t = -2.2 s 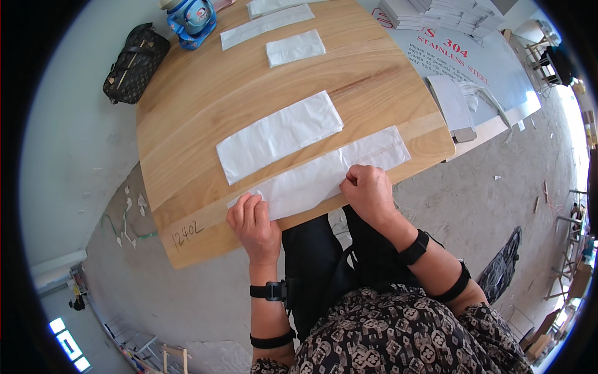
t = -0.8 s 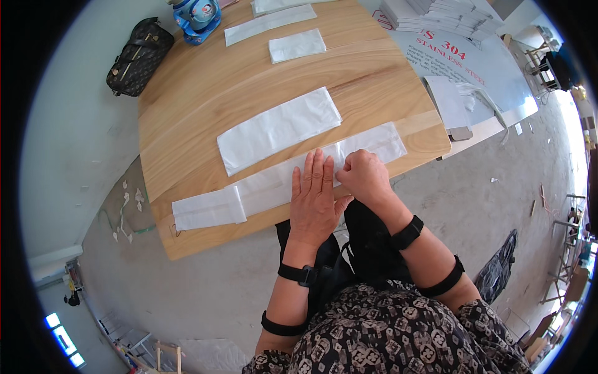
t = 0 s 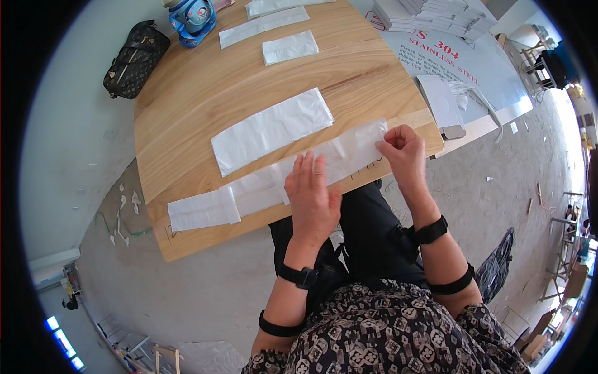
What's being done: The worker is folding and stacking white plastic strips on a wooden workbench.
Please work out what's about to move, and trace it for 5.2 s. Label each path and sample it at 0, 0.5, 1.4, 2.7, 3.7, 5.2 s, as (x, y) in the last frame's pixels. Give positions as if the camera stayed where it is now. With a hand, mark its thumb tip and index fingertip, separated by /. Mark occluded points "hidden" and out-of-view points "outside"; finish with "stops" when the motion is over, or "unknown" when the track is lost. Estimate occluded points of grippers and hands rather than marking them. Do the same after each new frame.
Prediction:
white plastic strip: (353, 151) (306, 167) (301, 173) hidden hidden hidden
white plastic strip: (252, 192) (252, 192) (252, 192) (304, 167) (303, 170) (311, 165)
left hand: (342, 187)/(323, 158) (293, 175)/(287, 175) (212, 208)/(193, 201) (285, 203)/(261, 178) (292, 196)/(268, 172) (270, 194)/(273, 175)
right hand: (379, 145)/(383, 139) (316, 204)/(316, 180) (321, 218)/(301, 173) (342, 135)/(335, 129) (325, 144)/(326, 138) (335, 180)/(329, 154)

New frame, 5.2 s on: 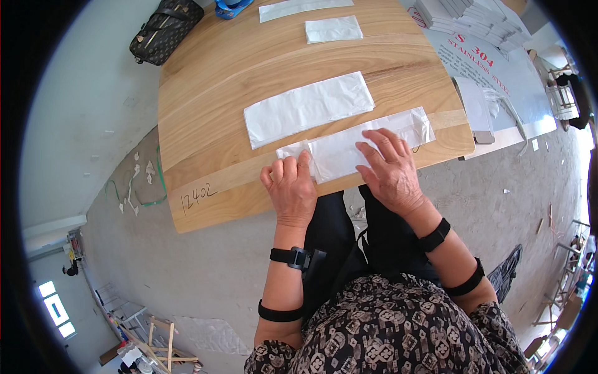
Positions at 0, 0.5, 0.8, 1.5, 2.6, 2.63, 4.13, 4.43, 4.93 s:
white plastic strip: (348, 148) (342, 147) (350, 139) (355, 137) (360, 145) stops
white plastic strip: (308, 108) (308, 108) (308, 108) (308, 108) (308, 108) (308, 108) (288, 112) (291, 109) (293, 108)
left hand: (300, 172)/(306, 153) (297, 168)/(300, 159) (296, 166)/(298, 160) (316, 164)/(312, 159) (342, 178)/(315, 144) (338, 175)/(314, 144) (338, 96)/(335, 100) (342, 94)/(339, 97) (339, 98)/(340, 101)
right hand: (370, 166)/(368, 138) (350, 175)/(352, 166) (331, 183)/(326, 163) (323, 162)/(331, 157) (377, 146)/(384, 145) (379, 146)/(387, 143) (351, 94)/(348, 102) (351, 95)/(348, 104) (347, 96)/(346, 108)

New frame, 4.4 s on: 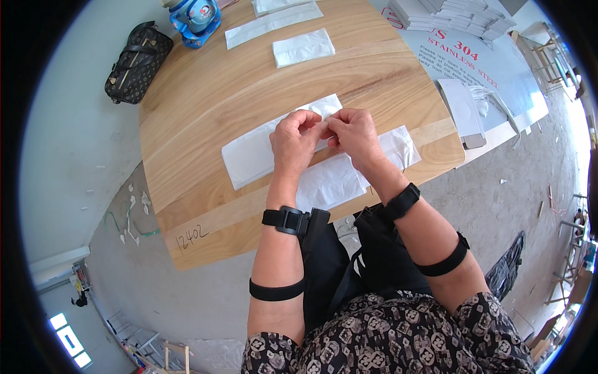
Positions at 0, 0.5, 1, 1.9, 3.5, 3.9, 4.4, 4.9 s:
white plastic strip: (344, 174) (344, 174) (344, 174) (344, 174) (344, 174) (372, 158) (337, 171) (321, 182)
white plastic strip: (266, 145) (268, 144) (260, 145) (290, 182) (270, 218) stops
left hand: (317, 119)/(315, 123) (316, 125)/(317, 126) (298, 115)/(301, 120) (257, 198)/(260, 189) (359, 204)/(334, 167) (368, 204)/(349, 164) (322, 183)/(317, 177) (311, 188)/(290, 164)
right hand: (327, 120)/(325, 129) (323, 121)/(323, 134) (327, 118)/(325, 126) (340, 162)/(343, 171) (354, 176)/(361, 178) (403, 155)/(412, 152) (335, 205)/(335, 179) (334, 207)/(338, 163)

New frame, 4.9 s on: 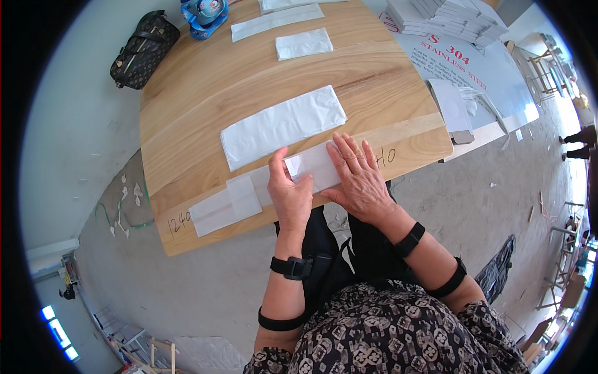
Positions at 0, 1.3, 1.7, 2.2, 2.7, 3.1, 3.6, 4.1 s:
white plastic strip: (258, 188) (258, 188) (258, 188) (258, 188) (253, 194) (277, 196) (315, 177) (332, 176)
left hand: (306, 173)/(287, 149) (299, 173)/(279, 153) (299, 174)/(279, 153) (295, 176)/(279, 154) (214, 216)/(204, 217) (298, 210)/(280, 193) (276, 195)/(265, 181) (293, 191)/(276, 172)
right hand: (327, 192)/(332, 149) (349, 152)/(358, 144) (353, 144)/(359, 135) (321, 212)/(310, 164) (323, 214)/(305, 171) (313, 173)/(306, 169) (344, 129)/(339, 123) (369, 131)/(365, 127)

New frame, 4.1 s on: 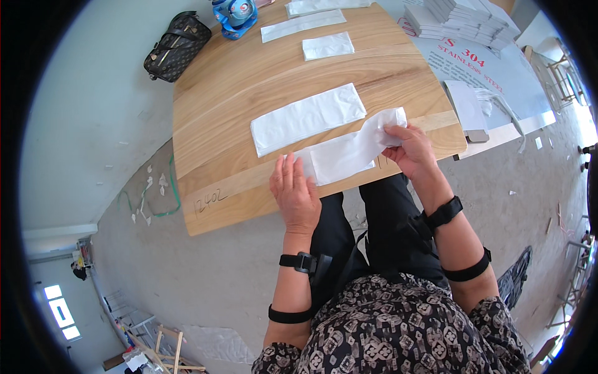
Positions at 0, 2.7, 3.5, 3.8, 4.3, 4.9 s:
white plastic strip: (348, 153) (346, 153) (359, 143) (343, 151) (346, 151) (357, 148)
left hand: (314, 179)/(300, 160) (298, 180)/(290, 159) (330, 164)/(314, 145) (336, 185)/(311, 153) (341, 177)/(316, 148) (336, 128)/(333, 117)
right hand: (387, 126)/(384, 123) (358, 165)/(358, 140) (322, 155)/(329, 155) (355, 145)/(356, 147) (363, 147)/(367, 149) (367, 153)/(368, 147)

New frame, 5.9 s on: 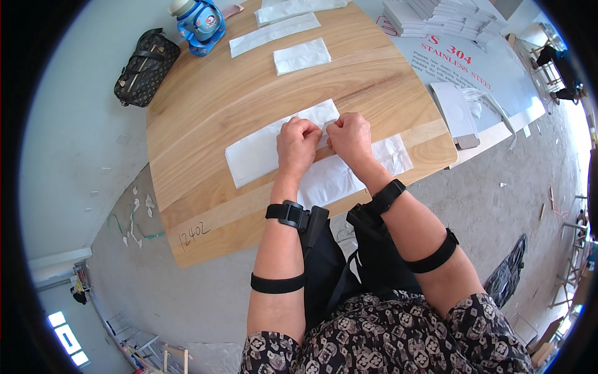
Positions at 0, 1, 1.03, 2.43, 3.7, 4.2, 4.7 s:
white plastic strip: (271, 146) (278, 134) (283, 131) (287, 183) (307, 185) (287, 193) (293, 192)
left hand: (317, 129)/(314, 131) (300, 130)/(295, 122) (293, 133)/(288, 122) (252, 186)/(243, 186) (307, 197)/(294, 171) (324, 196)/(314, 181) (240, 201)/(252, 197)
right hand: (331, 128)/(335, 133) (325, 113)/(327, 113) (324, 112)/(325, 112) (337, 165)/(343, 171) (355, 165)/(359, 173) (354, 166)/(358, 178) (353, 167)/(358, 182)

